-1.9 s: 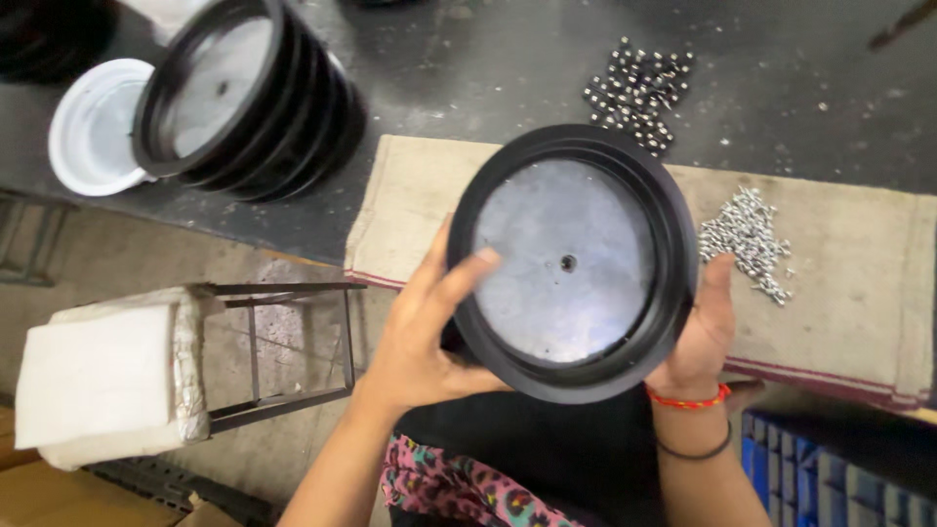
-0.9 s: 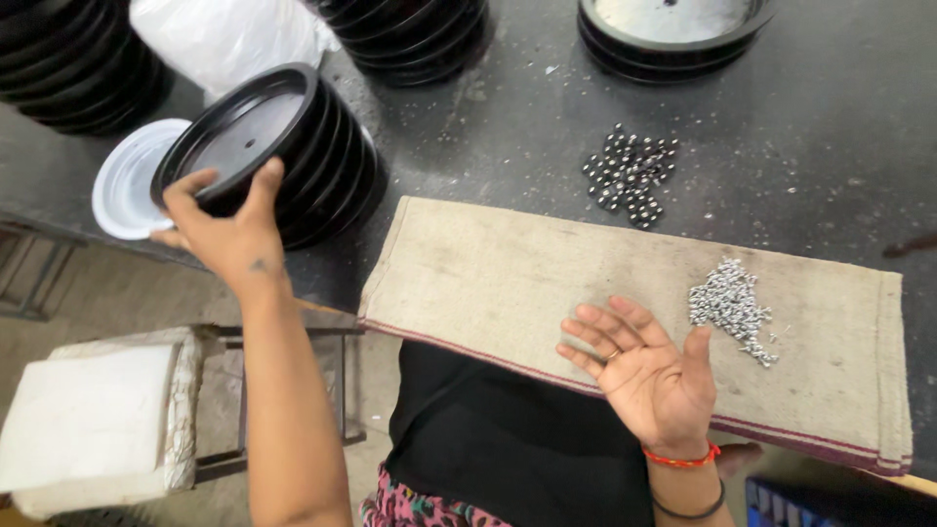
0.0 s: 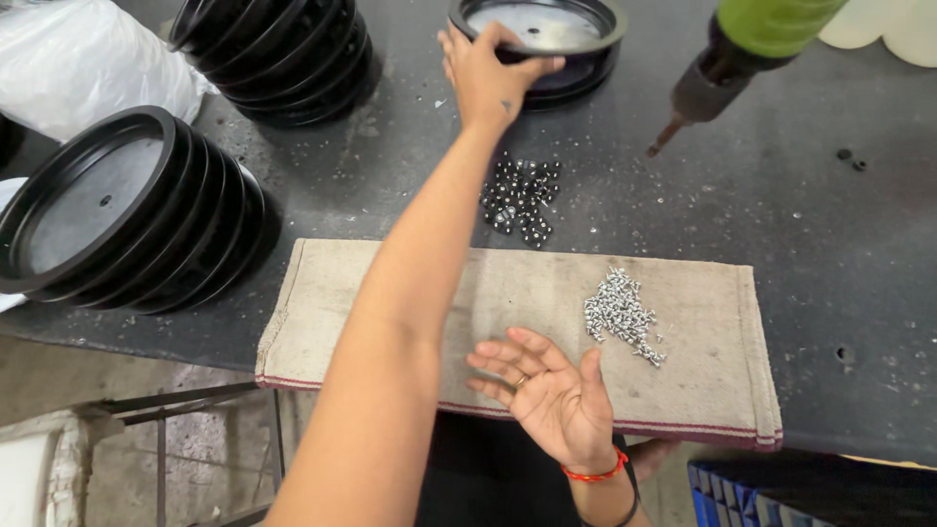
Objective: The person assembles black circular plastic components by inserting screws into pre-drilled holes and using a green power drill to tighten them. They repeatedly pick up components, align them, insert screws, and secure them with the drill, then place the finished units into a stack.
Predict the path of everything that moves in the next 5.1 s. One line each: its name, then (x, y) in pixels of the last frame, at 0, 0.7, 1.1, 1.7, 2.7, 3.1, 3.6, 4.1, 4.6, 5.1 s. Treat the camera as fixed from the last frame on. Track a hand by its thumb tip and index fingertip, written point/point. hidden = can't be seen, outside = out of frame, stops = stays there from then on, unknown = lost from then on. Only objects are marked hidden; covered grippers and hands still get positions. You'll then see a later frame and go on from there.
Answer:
black round plastic dish with metal plate: (536, 28) (408, 373) (414, 360) (429, 354) (174, 372) (152, 381) (57, 434) outside outside (26, 184)
left hand: (559, 57)/(513, 43) (382, 490)/(360, 459) (385, 455)/(356, 430) (396, 465)/(371, 428) (214, 505)/(143, 465) (197, 504)/(121, 471) outside outside (25, 346)/outside (97, 234)/(16, 254)
right hand: (596, 350)/(511, 333) (576, 323)/(511, 300) (575, 329)/(515, 301) (595, 324)/(531, 296) (557, 256)/(381, 222) (552, 256)/(373, 239) (532, 283)/(366, 258) (397, 350)/(317, 270) (488, 271)/(397, 243) (521, 113)/(550, 67)

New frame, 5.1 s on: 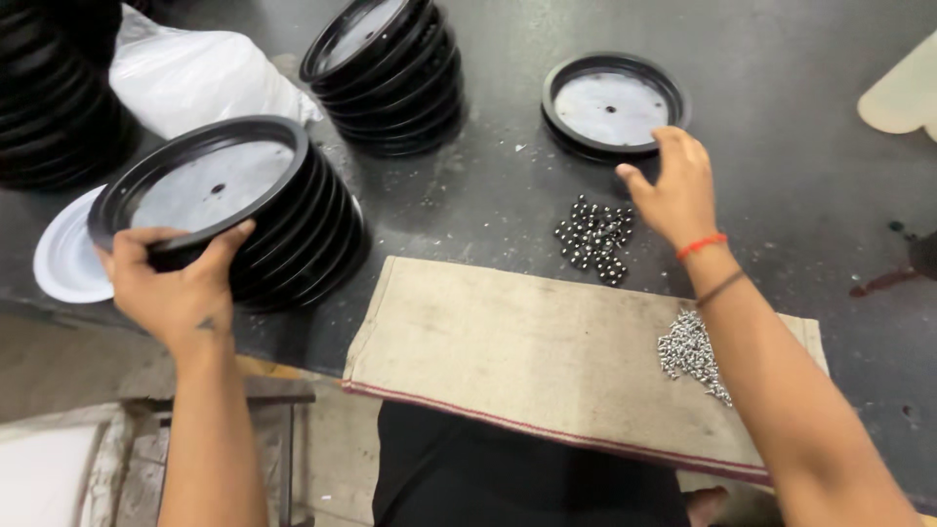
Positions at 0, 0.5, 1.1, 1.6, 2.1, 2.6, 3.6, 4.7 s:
black round plastic dish with metal plate: (613, 105) (612, 100) (506, 367) (490, 389) (486, 415) (467, 390) (476, 339) (516, 360)
left hand: (244, 234)/(177, 245) (376, 308)/(256, 277) (418, 404)/(412, 338) (381, 434)/(381, 359) (369, 452)/(372, 374) (340, 424)/(362, 373) (374, 417)/(345, 342) (380, 403)/(448, 341)
right hand: (621, 163)/(654, 126) (620, 143)/(623, 131) (579, 439)/(567, 426) (594, 452)/(630, 379) (525, 417)/(569, 318) (554, 479)/(594, 387) outside/(508, 488) outside/(480, 482)

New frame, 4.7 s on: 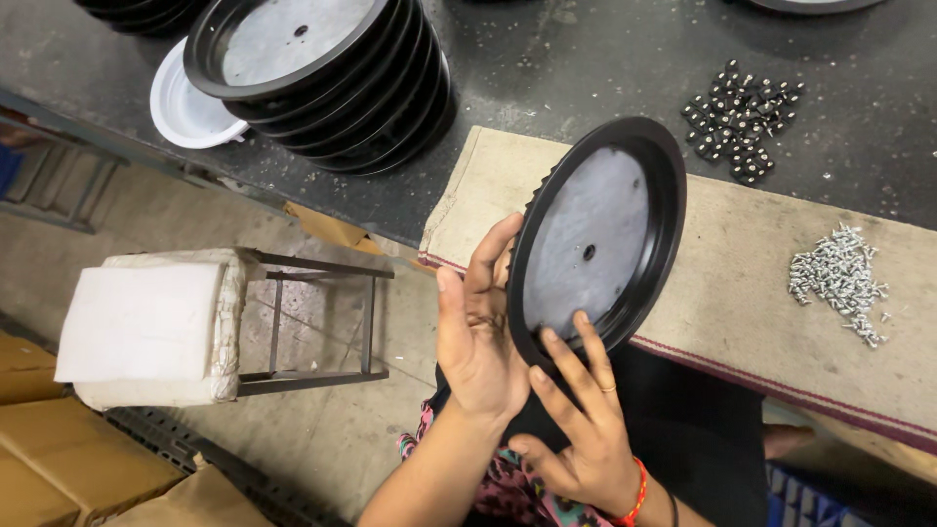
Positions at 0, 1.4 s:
left hand: (440, 273)/(518, 221) (480, 271)/(489, 214)
right hand: (510, 442)/(533, 365) (498, 401)/(514, 345)

